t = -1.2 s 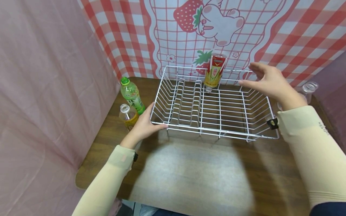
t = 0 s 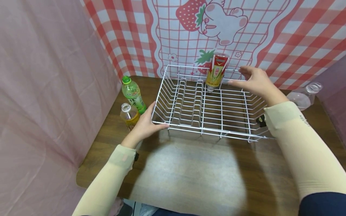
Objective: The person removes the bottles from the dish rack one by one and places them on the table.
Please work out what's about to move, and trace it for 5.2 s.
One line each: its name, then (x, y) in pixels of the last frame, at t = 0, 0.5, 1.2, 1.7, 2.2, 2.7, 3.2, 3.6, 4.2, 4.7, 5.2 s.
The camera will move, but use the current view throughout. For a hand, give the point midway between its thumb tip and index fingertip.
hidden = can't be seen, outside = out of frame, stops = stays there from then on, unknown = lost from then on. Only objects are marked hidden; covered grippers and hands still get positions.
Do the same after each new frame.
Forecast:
right hand: (238, 73) (235, 74) (231, 76) (227, 76) (225, 76) (223, 77) (219, 78) (217, 79) stops

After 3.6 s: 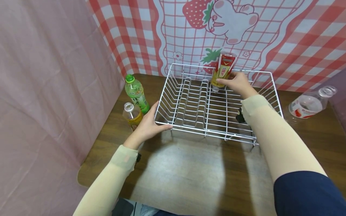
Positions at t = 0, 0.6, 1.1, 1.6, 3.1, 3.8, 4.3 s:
plastic bottle with red and yellow label: (224, 70) (223, 70) (224, 69) (224, 69) (227, 67) (229, 65) (230, 65)
right hand: (223, 79) (222, 79) (222, 77) (223, 76) (226, 73) (229, 71) (230, 71)

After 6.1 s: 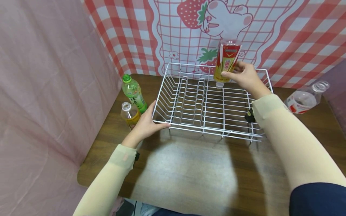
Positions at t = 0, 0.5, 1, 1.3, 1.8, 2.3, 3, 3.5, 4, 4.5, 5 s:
plastic bottle with red and yellow label: (227, 61) (229, 61) (231, 61) (231, 61) (232, 62) (233, 66) (231, 69) (230, 73) (229, 77) (227, 81) (224, 84)
left hand: (166, 111) (166, 111) (166, 111) (166, 110) (166, 111) (166, 111) (164, 108) (166, 105) (168, 101) (169, 100) (171, 99)
right hand: (228, 68) (229, 68) (231, 68) (232, 69) (233, 71) (234, 75) (235, 79) (236, 83) (235, 86) (234, 90) (233, 93)

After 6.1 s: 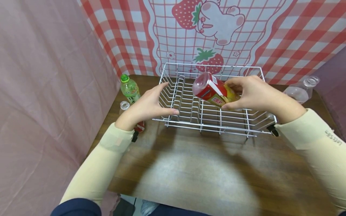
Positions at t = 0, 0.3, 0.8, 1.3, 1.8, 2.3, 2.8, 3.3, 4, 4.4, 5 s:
plastic bottle with red and yellow label: (215, 91) (214, 94) (213, 98) (211, 101) (211, 102) (211, 103) (210, 104) (209, 105) (206, 106) stops
right hand: (225, 99) (224, 101) (222, 103) (220, 105) (219, 106) (219, 107) (220, 109) (219, 109) (218, 111) (217, 111) (216, 107)

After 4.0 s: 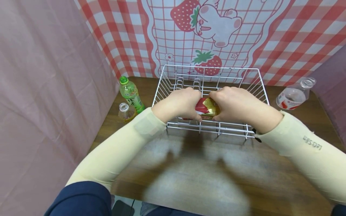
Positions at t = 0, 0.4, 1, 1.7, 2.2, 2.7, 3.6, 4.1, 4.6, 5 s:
plastic bottle with red and yellow label: (205, 107) (204, 107) (204, 106) (201, 105) (198, 106) (195, 105) (192, 106) (190, 106) (188, 104) (185, 104)
left hand: (202, 114) (202, 113) (200, 111) (195, 110) (191, 110) (189, 111) (187, 111) (185, 110) (183, 110) (180, 109)
right hand: (216, 112) (216, 112) (214, 108) (223, 101) (234, 101) (246, 104) (256, 112) (261, 114) (263, 118) (266, 119)

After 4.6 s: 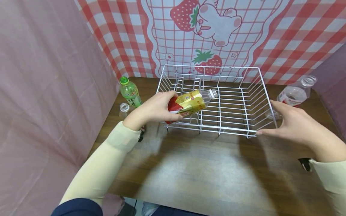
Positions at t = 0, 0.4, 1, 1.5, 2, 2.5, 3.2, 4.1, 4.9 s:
plastic bottle with red and yellow label: (188, 104) (185, 103) (181, 104) (177, 104) (172, 106) (168, 110) (166, 117) (162, 130) (160, 136)
left hand: (184, 109) (181, 109) (177, 109) (173, 110) (170, 113) (169, 115) (169, 120) (166, 132) (164, 137)

